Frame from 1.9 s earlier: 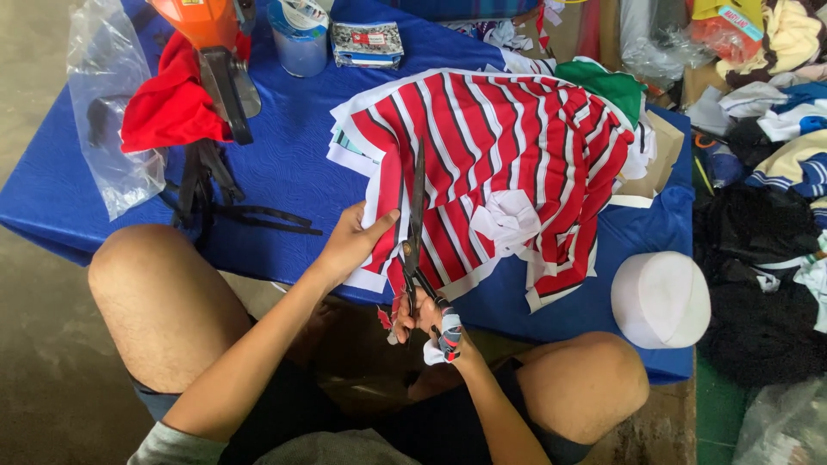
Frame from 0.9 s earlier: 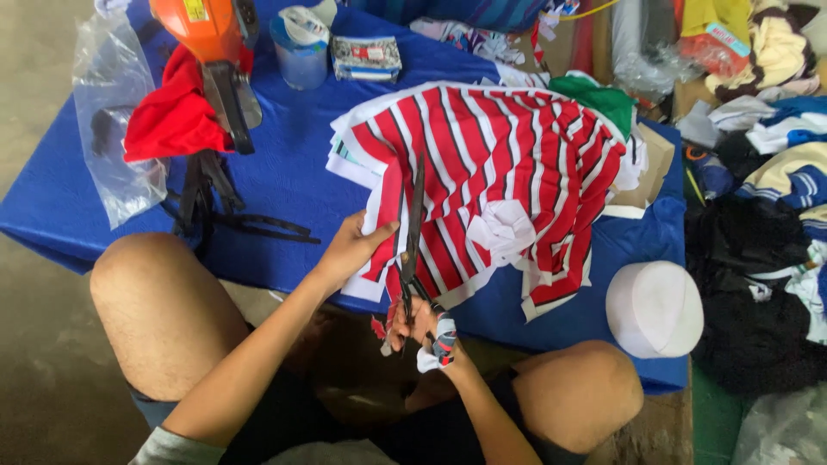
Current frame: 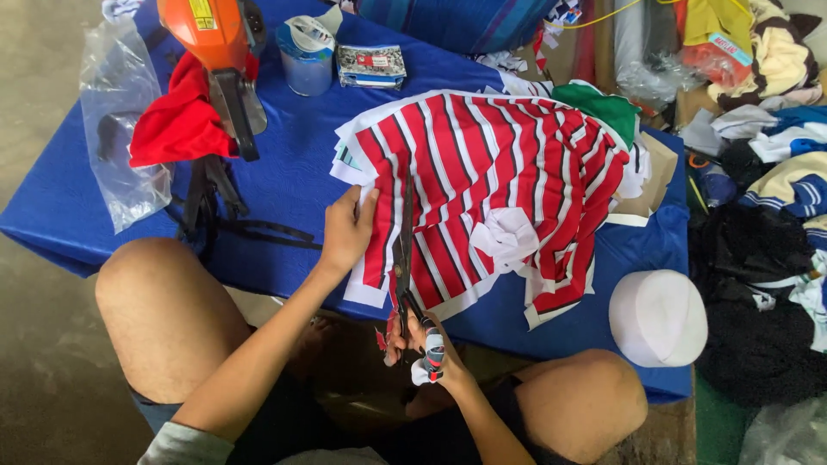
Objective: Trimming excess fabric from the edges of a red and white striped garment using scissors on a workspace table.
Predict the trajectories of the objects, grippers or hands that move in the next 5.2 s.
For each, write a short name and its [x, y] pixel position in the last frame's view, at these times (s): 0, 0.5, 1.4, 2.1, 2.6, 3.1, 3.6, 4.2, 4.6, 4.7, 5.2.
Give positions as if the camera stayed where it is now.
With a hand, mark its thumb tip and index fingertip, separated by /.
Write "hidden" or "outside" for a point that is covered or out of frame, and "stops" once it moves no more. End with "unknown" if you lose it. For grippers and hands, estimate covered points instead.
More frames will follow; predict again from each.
left hand: [376, 194]/[363, 217] [392, 211]/[353, 206] [406, 223]/[402, 226] [404, 224]/[401, 221] [405, 224]/[400, 223] [403, 225]/[400, 224] [405, 228]/[404, 226] [404, 230]/[403, 228] [385, 188]/[388, 203] [396, 198]/[397, 206] [383, 210]/[373, 223]

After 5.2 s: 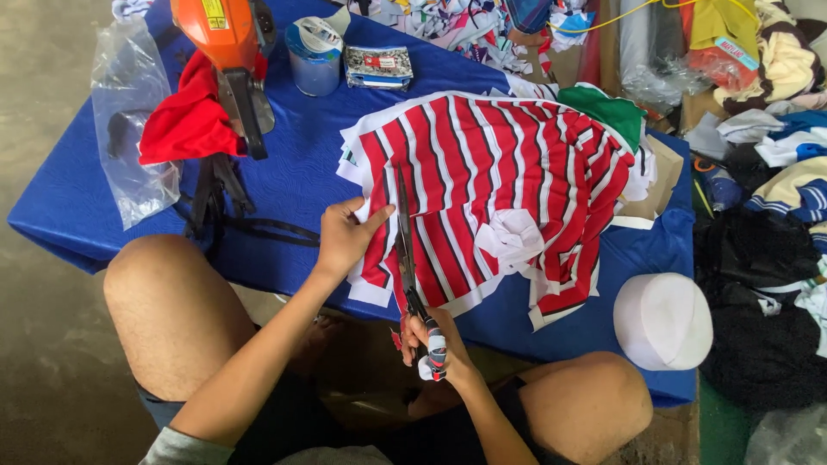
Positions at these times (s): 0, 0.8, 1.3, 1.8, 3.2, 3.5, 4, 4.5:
left hand: [388, 208]/[377, 220] [396, 206]/[391, 209] [397, 209]/[395, 221] [407, 212]/[407, 217] [371, 191]/[363, 223] [395, 213]/[391, 211] [399, 218]/[397, 220] [397, 218]/[396, 220]
right hand: [405, 317]/[407, 338] [413, 345]/[398, 339] [420, 325]/[399, 335] [422, 322]/[402, 332] [413, 319]/[402, 336] stops

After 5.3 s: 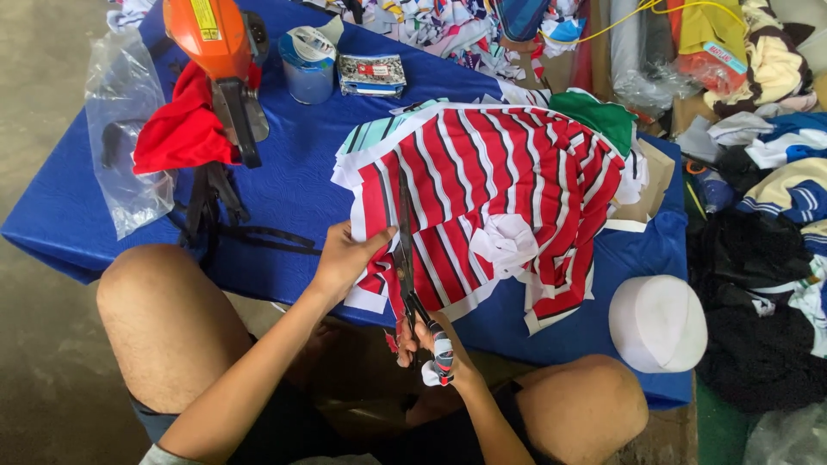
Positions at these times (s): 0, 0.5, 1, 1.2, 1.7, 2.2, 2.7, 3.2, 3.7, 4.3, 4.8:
left hand: [394, 230]/[395, 224] [394, 230]/[395, 228] [393, 228]/[394, 229] [395, 230]/[396, 227] [396, 232]/[397, 227] [378, 197]/[379, 194] [377, 203]/[372, 218] [370, 206]/[378, 198] [375, 213]/[377, 191] stops

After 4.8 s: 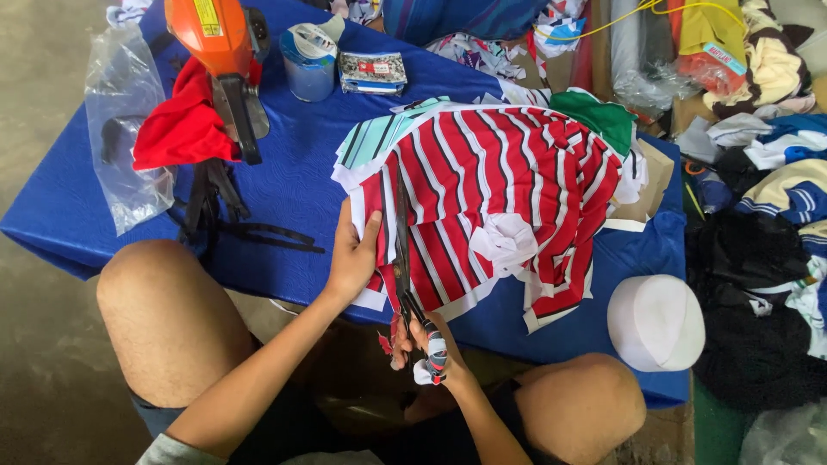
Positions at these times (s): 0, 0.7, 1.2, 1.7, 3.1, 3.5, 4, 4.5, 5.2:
left hand: [375, 212]/[374, 191] [378, 213]/[373, 192] [378, 214]/[371, 190] [378, 216]/[371, 190] [375, 202]/[390, 211] [392, 202]/[374, 224] [387, 208]/[371, 234] [392, 213]/[399, 213] [396, 225]/[397, 223]

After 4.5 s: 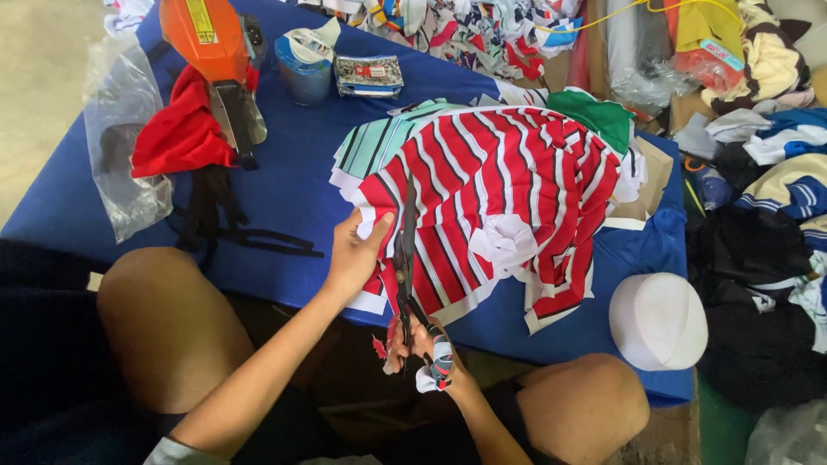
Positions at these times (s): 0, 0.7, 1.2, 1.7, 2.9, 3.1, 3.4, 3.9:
large black scissors with cloth-wrapped handles: [403, 278] [407, 276] [408, 275] [411, 278] [408, 267] [406, 260] [411, 266] [402, 269]
red and white striped fabric: [483, 198] [484, 199] [484, 199] [491, 201] [506, 199] stops
left hand: [391, 216]/[398, 217] [395, 229]/[396, 226] [394, 231]/[392, 224] [399, 234]/[392, 234] [401, 236]/[395, 232] [396, 239]/[391, 231] [404, 230]/[375, 197] [385, 207]/[375, 186]
right hand: [416, 331]/[397, 343] [415, 330]/[406, 344] [415, 325]/[407, 343] [408, 321]/[405, 343] [409, 319]/[408, 338] [411, 320]/[417, 345] [411, 322]/[423, 347] [415, 320]/[413, 337]

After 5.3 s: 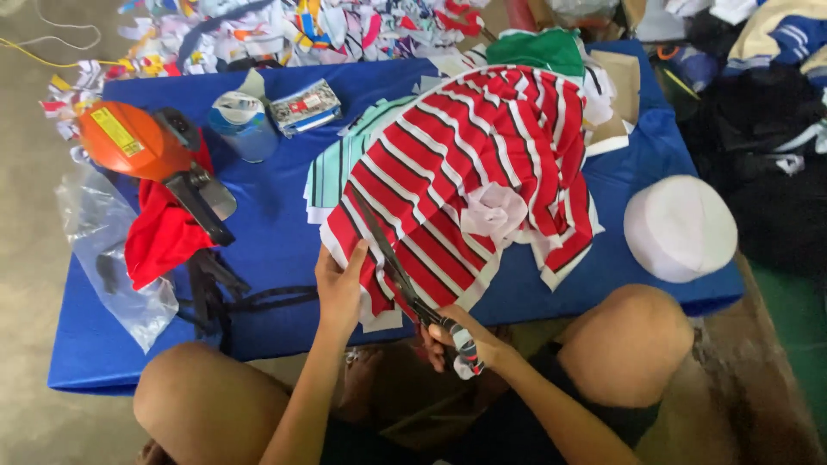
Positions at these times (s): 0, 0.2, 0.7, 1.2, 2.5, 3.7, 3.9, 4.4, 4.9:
large black scissors with cloth-wrapped handles: [395, 273] [394, 275] [396, 280] [396, 274] [394, 282] [436, 242] [452, 236] [452, 229] [462, 229]
red and white striped fabric: [468, 174] [465, 170] [467, 178] [467, 174] [447, 178] [457, 178] stops
left hand: [372, 239]/[344, 216] [363, 238]/[347, 215] [360, 240]/[345, 218] [363, 241]/[350, 219] [310, 233]/[284, 220] [348, 249]/[328, 243] [331, 230]/[329, 226] [343, 299]/[315, 281] [322, 263]/[291, 268]
right hand: [421, 327]/[427, 345] [421, 329]/[429, 345] [423, 333]/[434, 347] [428, 328]/[431, 347] [412, 322]/[423, 345] [501, 254]/[461, 282] [496, 259]/[456, 287] [487, 276]/[456, 301] [471, 268]/[439, 296]

